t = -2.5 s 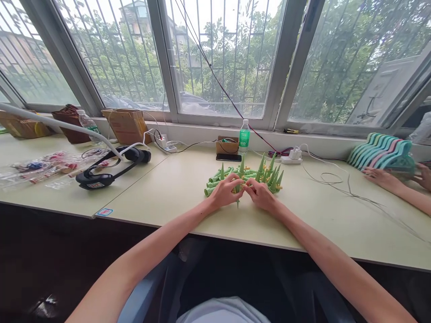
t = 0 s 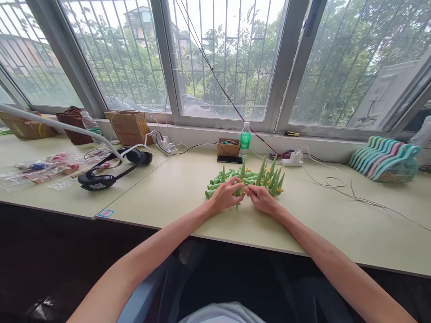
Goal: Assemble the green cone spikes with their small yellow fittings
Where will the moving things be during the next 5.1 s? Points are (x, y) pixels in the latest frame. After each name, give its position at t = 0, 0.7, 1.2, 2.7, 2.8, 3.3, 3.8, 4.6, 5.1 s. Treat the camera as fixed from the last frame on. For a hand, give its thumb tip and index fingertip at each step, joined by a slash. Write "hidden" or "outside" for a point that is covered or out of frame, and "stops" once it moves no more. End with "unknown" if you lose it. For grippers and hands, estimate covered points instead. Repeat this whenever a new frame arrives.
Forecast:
left hand: (244, 193)/(245, 189) (244, 193)/(245, 188) (242, 184)/(240, 178) (240, 185)/(241, 188) (240, 185)/(241, 188) (245, 191)/(243, 195) (246, 193)/(240, 200) stops
right hand: (246, 190)/(251, 197) (246, 189)/(251, 197) (245, 197)/(245, 196) (253, 183)/(253, 175) (254, 182)/(254, 173) (258, 182)/(257, 178) (256, 184)/(254, 184) unknown

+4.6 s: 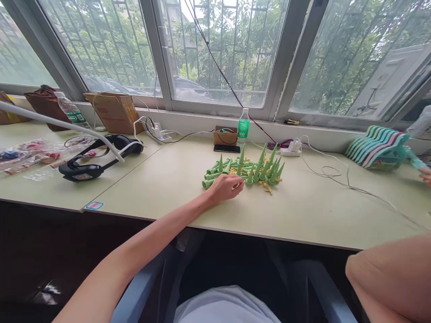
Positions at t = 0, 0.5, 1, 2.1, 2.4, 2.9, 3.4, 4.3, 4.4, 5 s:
left hand: (242, 183)/(235, 190) (244, 184)/(235, 192) (242, 182)/(234, 189) (232, 175)/(232, 178) (235, 177)/(234, 179) (235, 181)/(235, 178) (236, 175)/(236, 172) stops

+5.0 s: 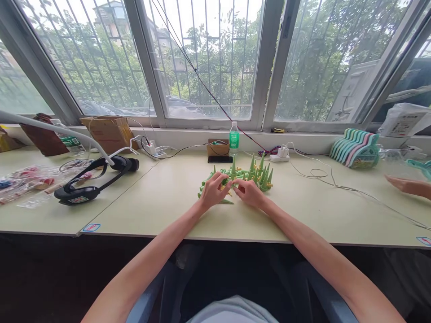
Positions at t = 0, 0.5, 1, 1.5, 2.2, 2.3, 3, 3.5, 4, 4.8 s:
left hand: (230, 182)/(229, 180) (230, 182)/(229, 180) (229, 181)/(229, 181) (228, 181)/(229, 181) (228, 180)/(229, 182) (228, 180)/(229, 183) (227, 179)/(228, 182) (230, 183)/(232, 183) (235, 189)/(235, 188) (226, 179)/(223, 181)
right hand: (235, 189)/(231, 185) (232, 191)/(234, 194) (231, 191)/(238, 197) (231, 190)/(237, 195) (231, 186)/(234, 187) (231, 187)/(235, 188) (237, 181)/(236, 182) (237, 181)/(237, 179) (236, 182)/(235, 178) (225, 200)/(231, 199)

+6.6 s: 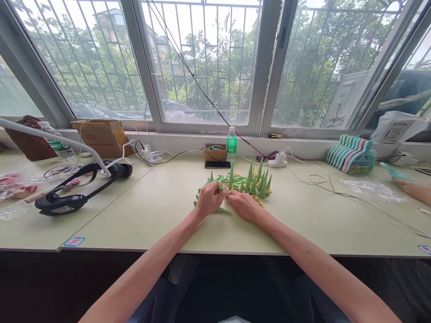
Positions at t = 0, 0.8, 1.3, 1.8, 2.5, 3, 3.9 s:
right hand: (231, 201)/(228, 202) (229, 202)/(226, 199) (230, 203)/(227, 200) (230, 201)/(227, 202) (231, 194)/(226, 194) (232, 192)/(227, 188) (233, 191)/(227, 192)

